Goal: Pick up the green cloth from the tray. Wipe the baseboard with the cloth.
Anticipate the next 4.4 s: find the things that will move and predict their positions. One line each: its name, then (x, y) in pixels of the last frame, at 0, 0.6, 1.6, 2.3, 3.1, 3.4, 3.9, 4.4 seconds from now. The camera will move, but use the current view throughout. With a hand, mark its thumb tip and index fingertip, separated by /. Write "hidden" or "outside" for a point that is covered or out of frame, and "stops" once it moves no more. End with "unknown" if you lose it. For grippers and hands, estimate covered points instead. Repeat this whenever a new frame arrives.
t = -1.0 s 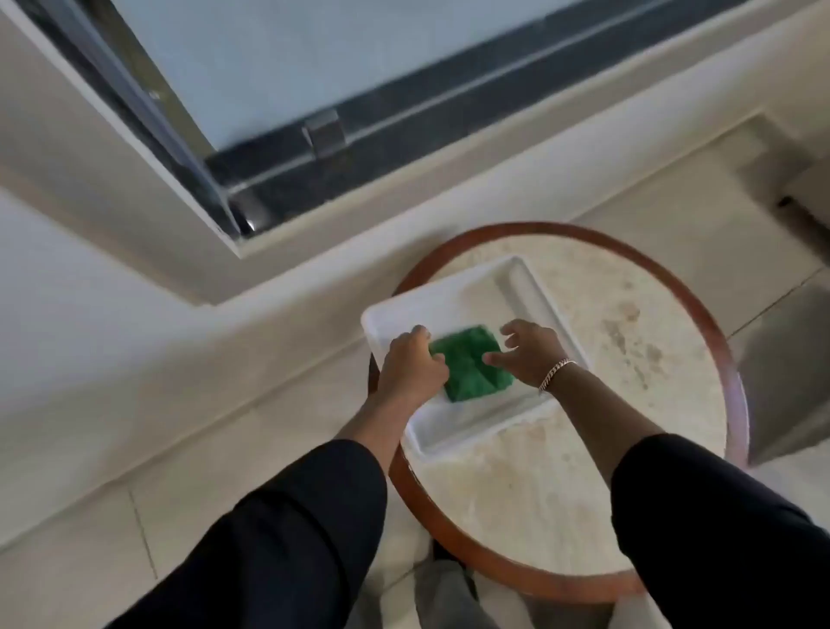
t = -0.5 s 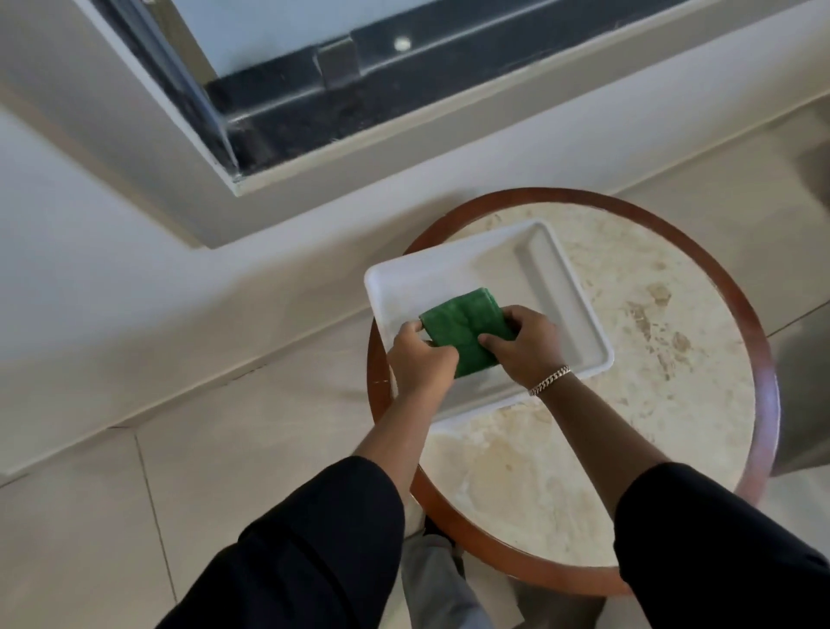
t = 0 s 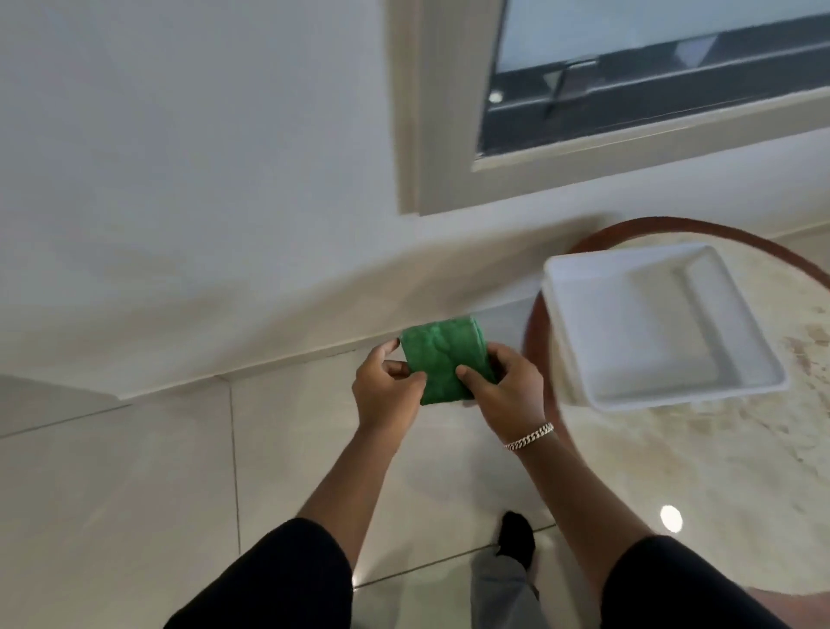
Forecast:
green cloth: (446, 359) (338, 405) (367, 361) (329, 371) (375, 357) (351, 362) (324, 370) (323, 372)
left hand: (422, 377)/(400, 340) (329, 417)/(318, 398) (315, 394)/(296, 373) (301, 404)/(282, 382) (301, 404)/(282, 382) (301, 404)/(282, 382) (303, 401)/(286, 379) (296, 405)/(277, 383)
right hand: (458, 373)/(466, 355) (346, 408)/(350, 400) (352, 368)/(362, 354) (318, 385)/(317, 363) (372, 369)/(373, 351) (350, 373)/(346, 355) (319, 383)/(318, 364) (313, 381)/(314, 366)

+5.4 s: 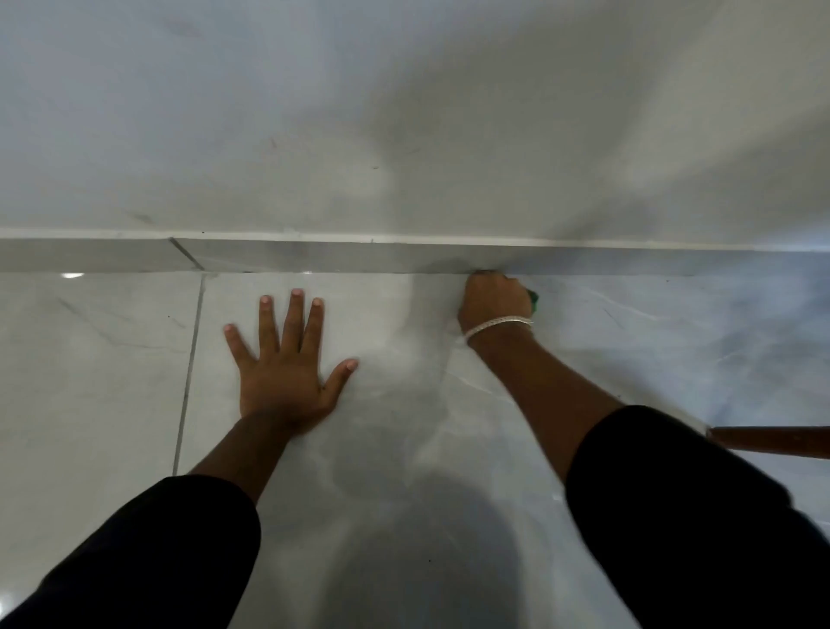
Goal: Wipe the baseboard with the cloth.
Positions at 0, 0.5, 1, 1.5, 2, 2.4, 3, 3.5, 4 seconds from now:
green cloth: (511, 300) (533, 290) (430, 298) (437, 302) (492, 298) (403, 291) (457, 299) (484, 288) (448, 360)
left hand: (351, 358)/(313, 299) (349, 360)/(314, 301) (351, 360)/(317, 303) (351, 361)/(318, 304) (351, 359)/(314, 299) (354, 360)/(315, 300) (351, 361)/(314, 300) (352, 364)/(310, 310) (396, 313)/(447, 328)
right hand: (485, 301)/(479, 299) (528, 309)/(518, 303) (400, 297)/(394, 293) (412, 293)/(407, 295) (471, 291)/(468, 290) (386, 293)/(382, 288) (433, 295)/(428, 297) (481, 306)/(473, 292) (443, 373)/(451, 302)

